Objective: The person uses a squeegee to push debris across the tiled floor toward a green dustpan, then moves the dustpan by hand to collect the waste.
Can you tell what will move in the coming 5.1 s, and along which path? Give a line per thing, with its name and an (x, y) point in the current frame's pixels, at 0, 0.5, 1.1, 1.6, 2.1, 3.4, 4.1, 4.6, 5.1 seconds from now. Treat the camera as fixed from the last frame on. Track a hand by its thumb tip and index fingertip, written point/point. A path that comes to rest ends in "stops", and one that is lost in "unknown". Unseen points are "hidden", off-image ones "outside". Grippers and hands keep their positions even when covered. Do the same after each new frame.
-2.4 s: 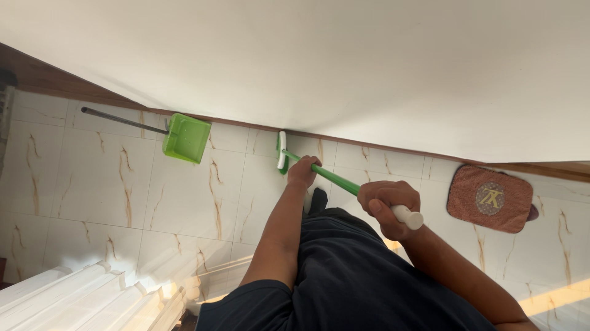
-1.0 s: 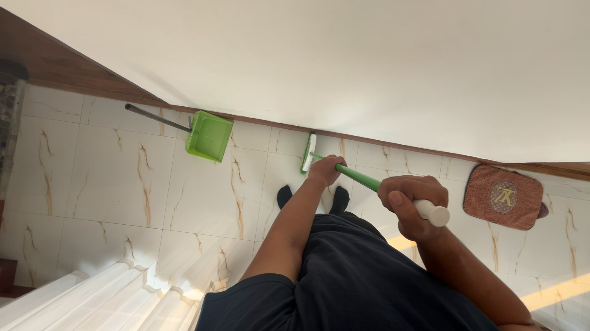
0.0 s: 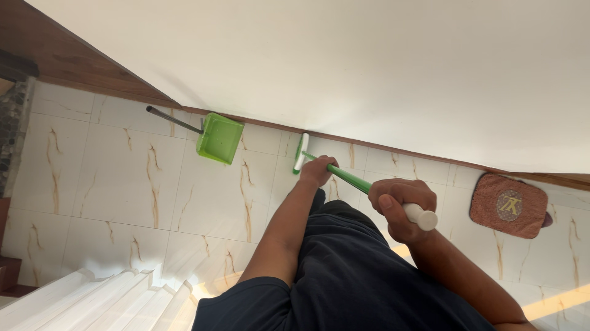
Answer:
green and white long-handled squeegee: (346, 177) (342, 164) (335, 156) (294, 153) (258, 148) (261, 160) (295, 174) (309, 190) (350, 206)
left hand: (333, 168)/(335, 169) (315, 157)/(318, 157) (314, 153)/(319, 154) (286, 149)/(289, 150) (260, 145)/(265, 146) (274, 158)/(277, 159) (300, 166)/(303, 168) (300, 175)/(303, 176) (341, 189)/(346, 189)
right hand: (382, 196)/(398, 214) (403, 176)/(414, 192) (383, 158)/(396, 175) (320, 161)/(330, 179) (254, 149)/(256, 162) (231, 163)/(239, 179) (285, 188)/(299, 211) (329, 213)/(326, 223) (372, 242)/(381, 264)

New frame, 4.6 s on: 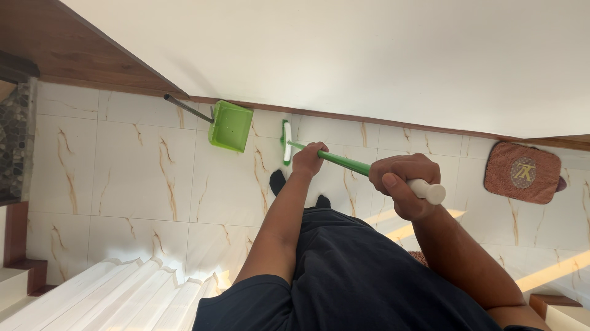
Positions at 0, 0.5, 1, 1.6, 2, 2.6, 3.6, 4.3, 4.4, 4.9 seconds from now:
green and white long-handled squeegee: (342, 161) (387, 172) (383, 177) (394, 185) (380, 173) (348, 164) (302, 158) (281, 155) (279, 156) (275, 158)
left hand: (323, 151)/(325, 152) (366, 161)/(370, 161) (356, 164)/(360, 165) (367, 171)/(369, 172) (350, 161)/(348, 153) (325, 154)/(330, 152) (287, 146)/(292, 144) (271, 143)/(277, 143) (270, 142)/(275, 142) (275, 145)/(280, 145)
right hand: (387, 172)/(382, 184) (439, 196)/(447, 217) (441, 199)/(436, 210) (451, 201)/(461, 223) (447, 190)/(454, 210) (394, 173)/(407, 194) (332, 180)/(330, 186) (300, 176)/(315, 193) (303, 176)/(317, 192) (272, 180)/(252, 190)

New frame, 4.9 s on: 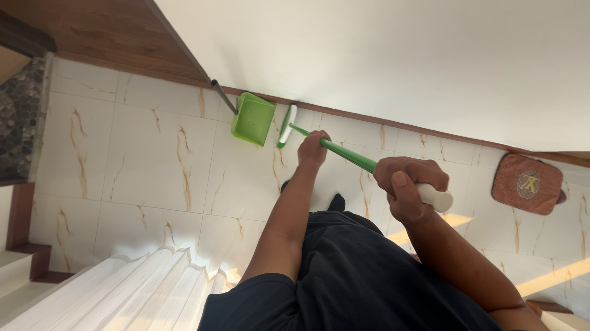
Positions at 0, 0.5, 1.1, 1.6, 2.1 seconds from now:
green and white long-handled squeegee: (347, 154) (361, 162) (352, 158) (363, 156) (340, 166)
left hand: (323, 143)/(328, 143) (336, 154)/(337, 153) (324, 156)/(324, 154) (333, 155)/(334, 153) (313, 161)/(314, 159)
right hand: (398, 174)/(388, 181) (429, 171)/(441, 193) (416, 150)/(434, 171) (432, 150)/(449, 171) (400, 167)/(415, 186)

